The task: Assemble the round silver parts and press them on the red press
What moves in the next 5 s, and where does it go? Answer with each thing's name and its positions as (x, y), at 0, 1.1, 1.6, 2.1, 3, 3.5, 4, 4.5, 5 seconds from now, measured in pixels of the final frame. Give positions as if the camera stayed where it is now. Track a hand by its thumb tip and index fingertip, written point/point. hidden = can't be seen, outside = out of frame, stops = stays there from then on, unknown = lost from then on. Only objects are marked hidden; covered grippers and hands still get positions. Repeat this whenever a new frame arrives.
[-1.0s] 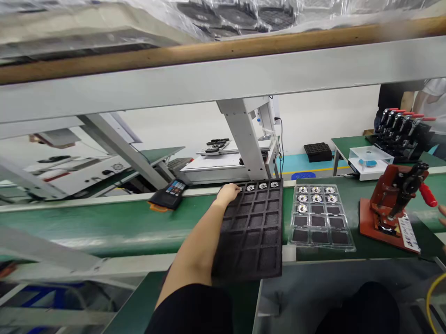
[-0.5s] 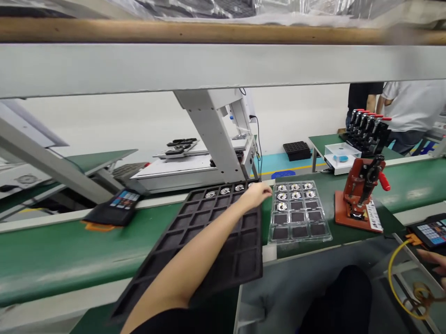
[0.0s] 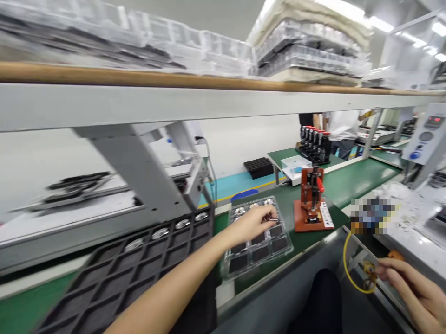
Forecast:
round silver watch case: (270, 217) hidden hidden hidden outside stops
left hand: (163, 225)/(164, 225) (341, 223)/(340, 214) (356, 202)/(355, 193) (332, 214)/(332, 199) (287, 299)/(293, 291) (290, 300)/(295, 293) outside/(312, 307) (314, 309)/(315, 306) (313, 310)/(316, 308)
right hand: (271, 278)/(265, 267) outside (351, 221)/(360, 217) (336, 214)/(341, 216) (299, 291)/(293, 285) (323, 326)/(315, 322) (346, 331)/outside outside (333, 327)/outside

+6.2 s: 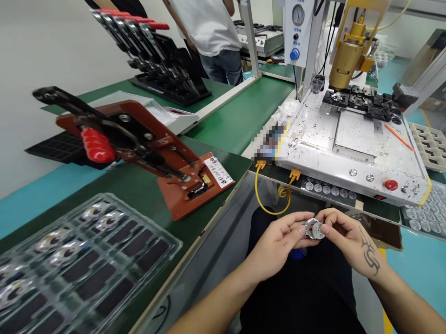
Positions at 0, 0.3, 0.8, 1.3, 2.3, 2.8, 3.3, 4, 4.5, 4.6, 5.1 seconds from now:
round silver watch case: (311, 228) (311, 227) (310, 227) (311, 228) (314, 228) (314, 227) (313, 226) (320, 215) (314, 214) (313, 212) (287, 169)
round silver case back: (318, 230) (313, 229) (321, 231) (323, 230) (321, 231) (316, 230) (314, 228) (327, 216) (322, 216) (321, 215) (300, 171)
left hand: (200, 229)/(205, 220) (202, 232)/(207, 221) (201, 230)/(206, 220) (201, 229)/(206, 220) (204, 230)/(208, 220) (207, 231)/(211, 222) (207, 232)/(212, 221) (198, 223)/(195, 198) (199, 225)/(195, 225) (198, 225)/(194, 225) (65, 166)/(75, 166)
right hand: (212, 228)/(216, 238) (208, 229)/(213, 239) (216, 231)/(221, 240) (218, 231)/(224, 241) (214, 230)/(220, 240) (209, 229)/(216, 239) (209, 230)/(216, 239) (202, 223)/(203, 224) (196, 224)/(200, 227) (194, 228)/(198, 219) (186, 213)/(177, 196)

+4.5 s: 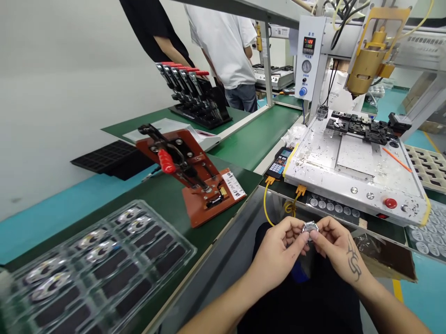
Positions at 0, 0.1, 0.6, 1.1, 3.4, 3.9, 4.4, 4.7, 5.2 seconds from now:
round silver watch case: (310, 229) (309, 228) (282, 186) (246, 153) (160, 147) (160, 147) (160, 147) (160, 147) hidden
round silver watch case: (138, 224) (138, 224) (138, 224) (138, 224) (138, 224) (127, 151) (189, 169) (314, 206) (412, 201)
round silver watch case: hidden hidden hidden (216, 165) (17, 209) outside hidden hidden hidden
round silver case back: (310, 228) (310, 227) (286, 188) (246, 153) hidden hidden hidden hidden hidden
red toggle press with lever: (187, 169) (187, 169) (187, 169) (208, 127) (174, 194) stops
left hand: (203, 235)/(200, 236) (202, 234)/(198, 235) (116, 179)/(117, 179) outside unknown
right hand: (200, 234)/(204, 239) (198, 238)/(202, 231) (191, 224)/(184, 207) (142, 198)/(140, 186) unknown

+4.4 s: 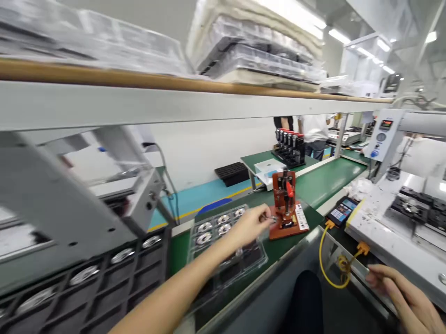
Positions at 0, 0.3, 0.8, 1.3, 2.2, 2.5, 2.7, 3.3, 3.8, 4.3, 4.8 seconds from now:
round silver watch case: (409, 207) (409, 207) (409, 207) hidden hidden hidden hidden outside outside outside outside
round silver watch case: (272, 218) outside outside hidden outside stops
left hand: (160, 223)/(160, 224) (243, 249)/(250, 254) (292, 217)/(302, 204) (295, 208)/(295, 200) (278, 230)/(277, 213) (281, 276)/(293, 259) (301, 297)/(316, 280) (303, 304)/(314, 285) stops
right hand: (267, 282)/(255, 274) (247, 261)/(243, 239) (324, 255)/(325, 243) (358, 240)/(360, 235) (335, 210)/(328, 208) outside outside outside outside outside outside

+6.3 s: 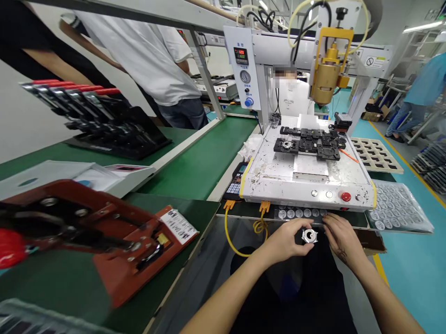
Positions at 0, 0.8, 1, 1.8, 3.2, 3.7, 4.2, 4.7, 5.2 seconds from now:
round silver watch case: (309, 236) (314, 246) (316, 247) (300, 243) (273, 234) (275, 232) (255, 220) (207, 185) (179, 169)
round silver case back: hidden hidden hidden (317, 240) (275, 236) (276, 231) (256, 219) (208, 184) (181, 168)
red toggle press with lever: (77, 227) (77, 227) (77, 227) (77, 227) (77, 227) (77, 227) (77, 227) (149, 179) (153, 156)
left hand: (200, 250)/(201, 234) (200, 249)/(206, 238) (201, 247)/(205, 237) (199, 253)/(192, 235) (186, 255)/(191, 241) (184, 259)/(188, 242) (169, 255)/(169, 254) outside outside
right hand: (217, 232)/(210, 228) (213, 233)/(207, 232) (219, 243)/(215, 245) (209, 236)/(211, 239) (193, 249)/(198, 259) (188, 255)/(185, 248) (169, 261)/(168, 238) (127, 250)/(123, 231) (65, 249)/(78, 227)

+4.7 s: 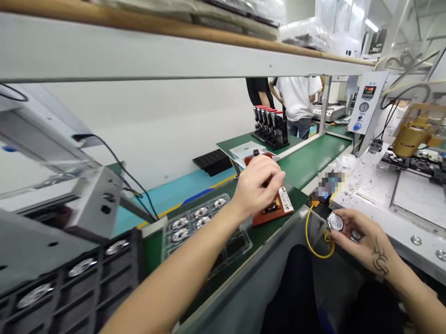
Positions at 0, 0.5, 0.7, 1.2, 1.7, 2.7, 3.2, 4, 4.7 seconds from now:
round silver watch case: (335, 223) (299, 193) (284, 181) (267, 185) (253, 188) (172, 186) (172, 186) (172, 186) hidden
round silver watch case: hidden (257, 195) (257, 195) (259, 191) (230, 188) (137, 185) (162, 191) (162, 191) hidden
round silver watch case: (203, 222) (203, 222) (203, 222) (203, 222) (203, 222) (203, 222) (203, 222) (387, 264) hidden
round silver case back: (336, 222) (299, 192) (285, 180) (268, 184) (254, 188) hidden hidden hidden hidden
red toggle press with lever: (265, 190) (262, 173) (258, 162) (253, 165) stops
left hand: (180, 182)/(171, 197) (180, 177)/(155, 193) (148, 114)/(148, 142) (160, 214)/(161, 214) (132, 213)/(131, 209) outside (81, 230)/(82, 230) (205, 237)/(214, 236) (276, 183)/(278, 174)
right hand: (223, 235)/(222, 220) (190, 210)/(193, 201) (178, 203)/(181, 195) (171, 210)/(170, 202) (161, 214)/(155, 206) (145, 196)/(141, 196) unknown

